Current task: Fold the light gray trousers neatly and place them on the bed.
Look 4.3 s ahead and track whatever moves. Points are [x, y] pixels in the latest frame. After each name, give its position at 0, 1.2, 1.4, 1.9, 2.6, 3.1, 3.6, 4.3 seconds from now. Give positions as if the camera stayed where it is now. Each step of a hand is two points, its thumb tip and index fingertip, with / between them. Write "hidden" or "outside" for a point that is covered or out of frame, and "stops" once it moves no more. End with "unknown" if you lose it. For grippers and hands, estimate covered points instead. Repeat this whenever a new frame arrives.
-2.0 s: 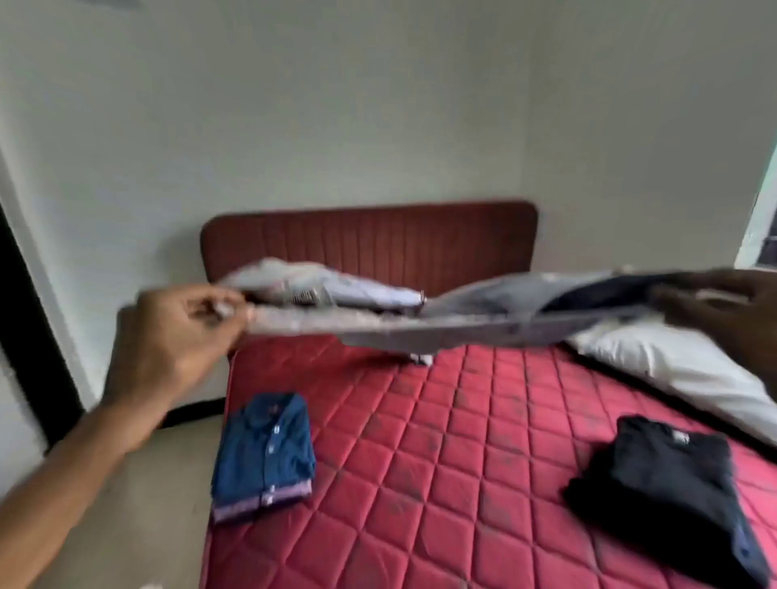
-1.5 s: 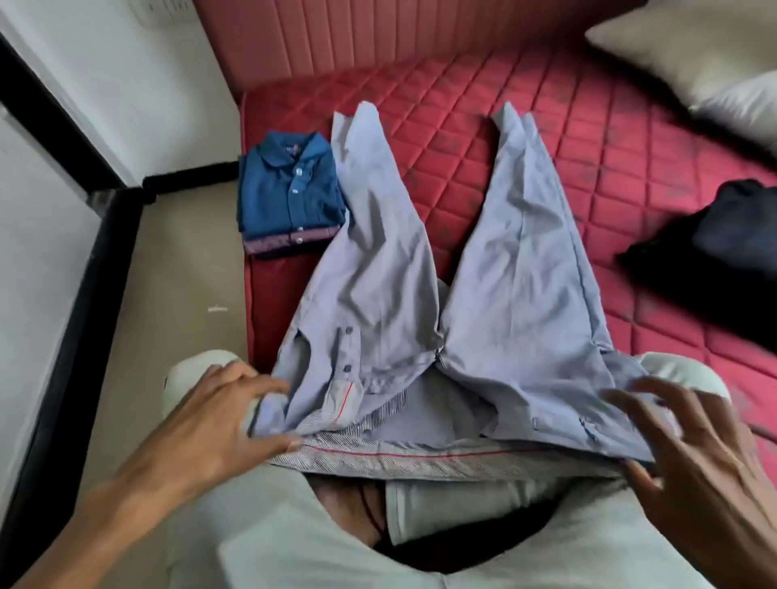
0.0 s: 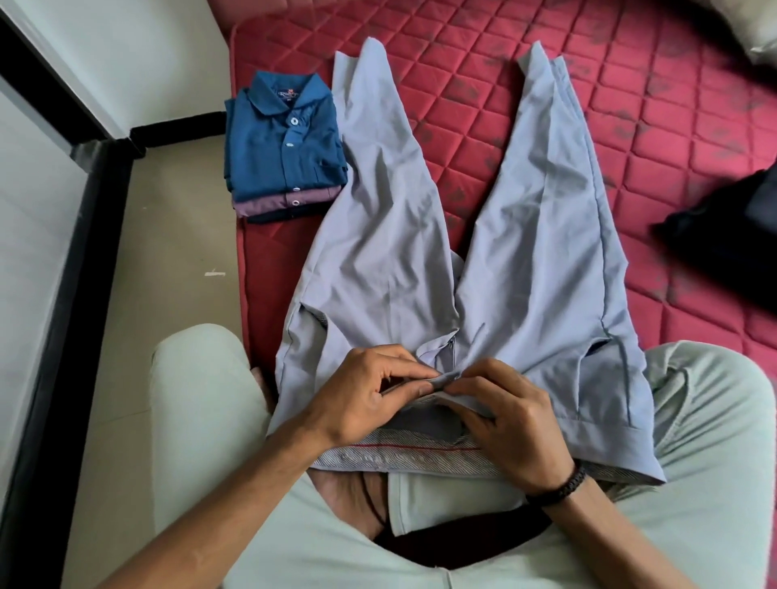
left hand: [429, 384]/[438, 369] [416, 397]/[432, 387] [458, 451]/[442, 410] [478, 415]/[479, 405] [457, 470]/[478, 448] [440, 312]/[436, 310] [448, 315]/[431, 310] [295, 430]/[332, 395]
right hand: [448, 391]/[451, 386] [466, 394]/[465, 384] [523, 453]/[497, 420] [500, 436]/[482, 436] [528, 477]/[498, 459] [446, 340]/[450, 337] [436, 393]/[434, 400] [634, 453]/[588, 423]

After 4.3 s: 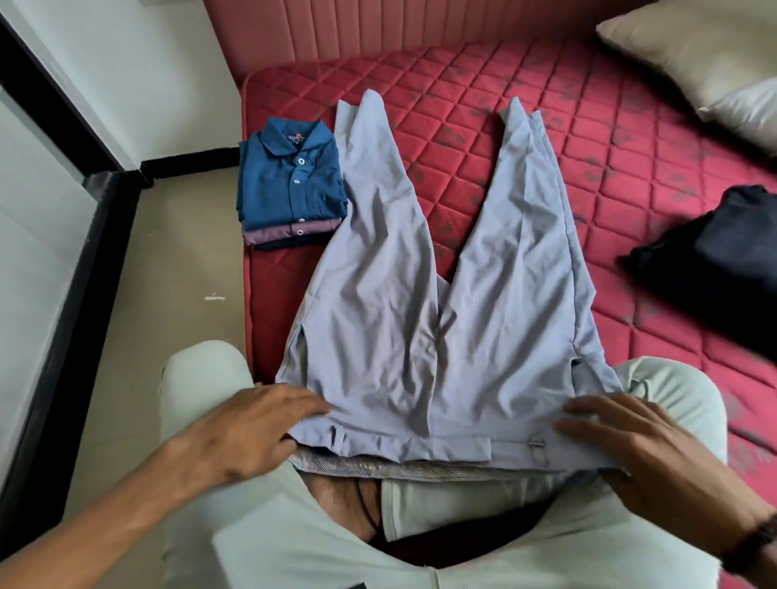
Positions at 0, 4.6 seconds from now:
light gray trousers: [452, 322] [488, 187]
left hand: [296, 437]/[330, 407] [378, 148]/[421, 186]
right hand: [602, 456]/[562, 428] [411, 76]/[435, 59]

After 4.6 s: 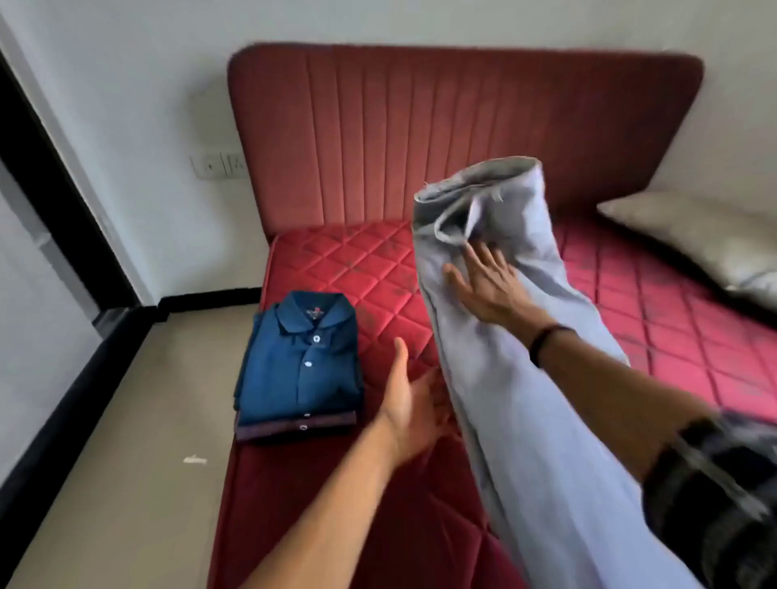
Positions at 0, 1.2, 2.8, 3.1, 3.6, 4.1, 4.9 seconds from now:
light gray trousers: [534, 395] [646, 584] hidden outside [493, 507] [476, 467] outside
left hand: [406, 346]/[452, 383] outside outside outside [448, 345]/[439, 344] [467, 359]/[431, 325] outside
right hand: [442, 273]/[463, 253] outside unknown

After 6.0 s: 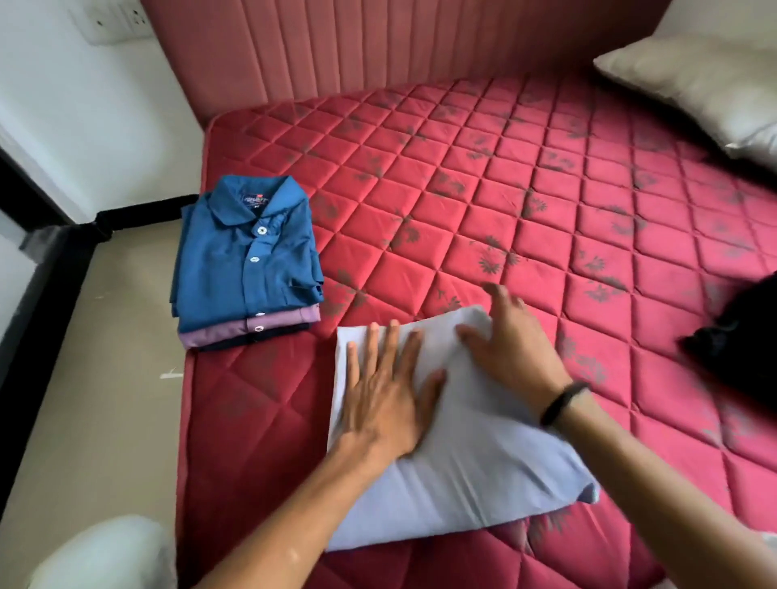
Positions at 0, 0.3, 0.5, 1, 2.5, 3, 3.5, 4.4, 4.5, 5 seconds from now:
light gray trousers: [461, 443] [437, 433] [442, 434] [479, 504] [494, 441] stops
folded gray-green trousers: hidden hidden hidden hidden outside hidden [723, 380] [436, 371] stops
stack of folded dark T-shirts: [743, 346] [743, 346] [743, 346] [743, 346] [743, 346] [743, 346] [743, 346] [743, 346] outside [766, 324]
left hand: [434, 372]/[412, 330] [422, 369]/[403, 332] [406, 379]/[363, 347] [455, 433]/[443, 419] outside outside [612, 386]/[566, 333] outside/[704, 324] outside/[729, 313] [752, 295]/[659, 277]
right hand: [456, 340]/[472, 301] [465, 392]/[477, 342] [471, 383]/[486, 334] [365, 367]/[404, 395] outside unknown

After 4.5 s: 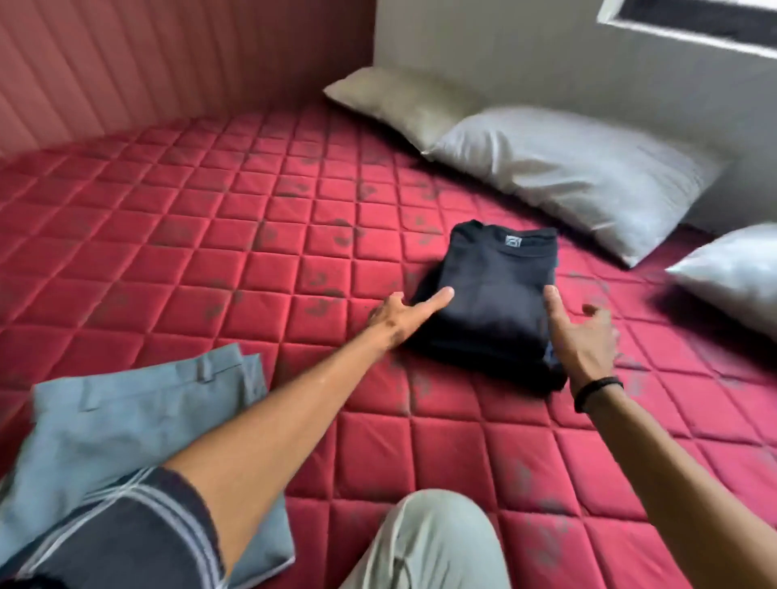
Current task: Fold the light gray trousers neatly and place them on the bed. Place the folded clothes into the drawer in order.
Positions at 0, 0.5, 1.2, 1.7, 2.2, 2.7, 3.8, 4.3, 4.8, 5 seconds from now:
stack of folded dark T-shirts: [495, 301] [449, 291] [96, 304] [91, 298] stops
left hand: [454, 290]/[403, 297] [407, 280]/[364, 278] [16, 342]/outside outside unknown
right hand: [547, 292]/[568, 316] [426, 279]/[422, 300] [130, 300]/[177, 290] outside unknown

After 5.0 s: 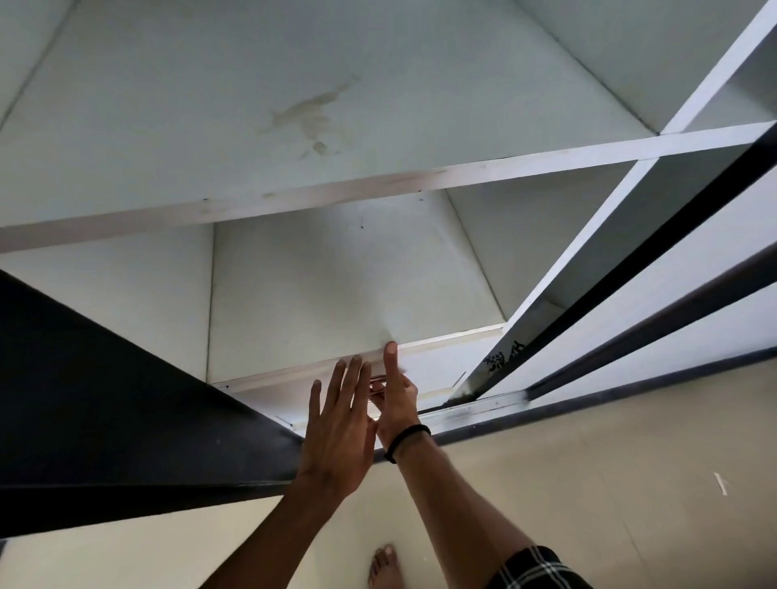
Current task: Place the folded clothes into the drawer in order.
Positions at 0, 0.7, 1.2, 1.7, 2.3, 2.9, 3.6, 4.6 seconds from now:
white wardrobe drawer: [376, 379] [386, 414] [392, 460] [363, 431] stops
left hand: [374, 422]/[360, 371] [386, 561]/[371, 499] [429, 580]/outside outside outside outside outside outside
right hand: [386, 345]/[382, 371] [406, 480]/[411, 485] outside outside outside outside outside outside

